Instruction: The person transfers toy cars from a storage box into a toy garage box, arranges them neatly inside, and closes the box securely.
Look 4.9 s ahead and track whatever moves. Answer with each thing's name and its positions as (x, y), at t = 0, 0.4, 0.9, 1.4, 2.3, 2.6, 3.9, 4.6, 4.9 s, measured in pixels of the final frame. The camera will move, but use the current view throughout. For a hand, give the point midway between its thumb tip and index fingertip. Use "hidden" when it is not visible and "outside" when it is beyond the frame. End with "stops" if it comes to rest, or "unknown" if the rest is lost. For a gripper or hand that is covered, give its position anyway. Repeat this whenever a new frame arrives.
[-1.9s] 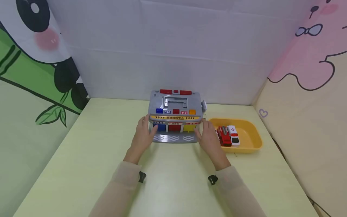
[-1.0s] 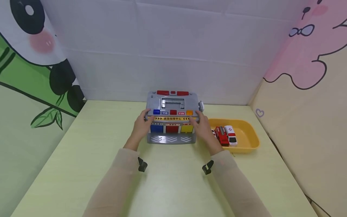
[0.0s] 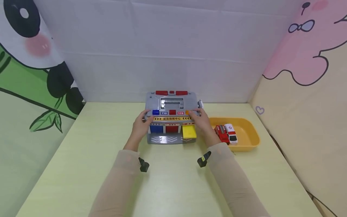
right hand: (187, 110) (187, 111) (191, 113) (199, 115) (219, 119) (222, 121) (225, 130) stops

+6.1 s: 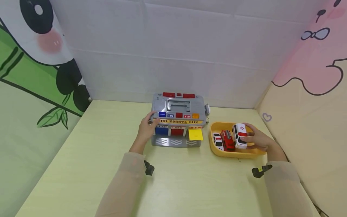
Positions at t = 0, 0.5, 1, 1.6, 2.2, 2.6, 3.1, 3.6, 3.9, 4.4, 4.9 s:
white toy ambulance: (240, 136) (233, 138) (226, 145) (216, 151) (208, 157) (201, 158) (195, 151) (195, 149) (195, 147) stops
right hand: (235, 130) (229, 132) (222, 139) (212, 144) (204, 150) (197, 151) (192, 144) (192, 141) (191, 139) stops

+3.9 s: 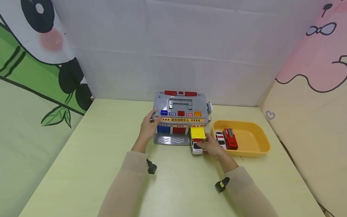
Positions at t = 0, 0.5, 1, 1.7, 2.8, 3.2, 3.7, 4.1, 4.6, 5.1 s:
right hand: (193, 137) (193, 137) (194, 136) (194, 140) (200, 129) (199, 124) (194, 121) stops

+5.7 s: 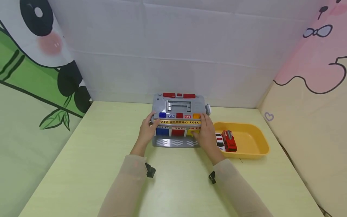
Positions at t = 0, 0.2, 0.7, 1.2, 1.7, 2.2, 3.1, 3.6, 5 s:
right hand: (191, 123) (190, 122) (180, 120) (176, 119) (177, 114) (178, 115) (185, 113) (190, 115) (207, 122)

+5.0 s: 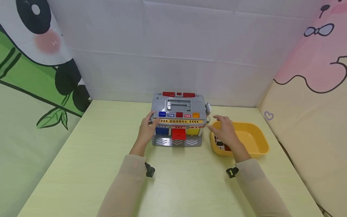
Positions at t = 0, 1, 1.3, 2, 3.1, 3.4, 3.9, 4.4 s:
red toy fire truck: (227, 146) (227, 146) (227, 146) (229, 140) stops
right hand: (206, 121) (219, 129) (220, 130) (222, 137) (223, 138) (223, 138) (225, 137) (225, 136)

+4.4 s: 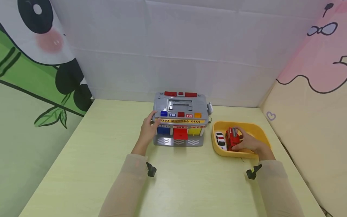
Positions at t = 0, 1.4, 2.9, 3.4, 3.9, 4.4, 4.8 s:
red toy fire truck: (233, 139) (233, 137) (217, 143) (212, 145) (203, 148) (195, 149) (190, 150)
right hand: (227, 137) (227, 133) (212, 140) (205, 142) (198, 144) (190, 145) (184, 145)

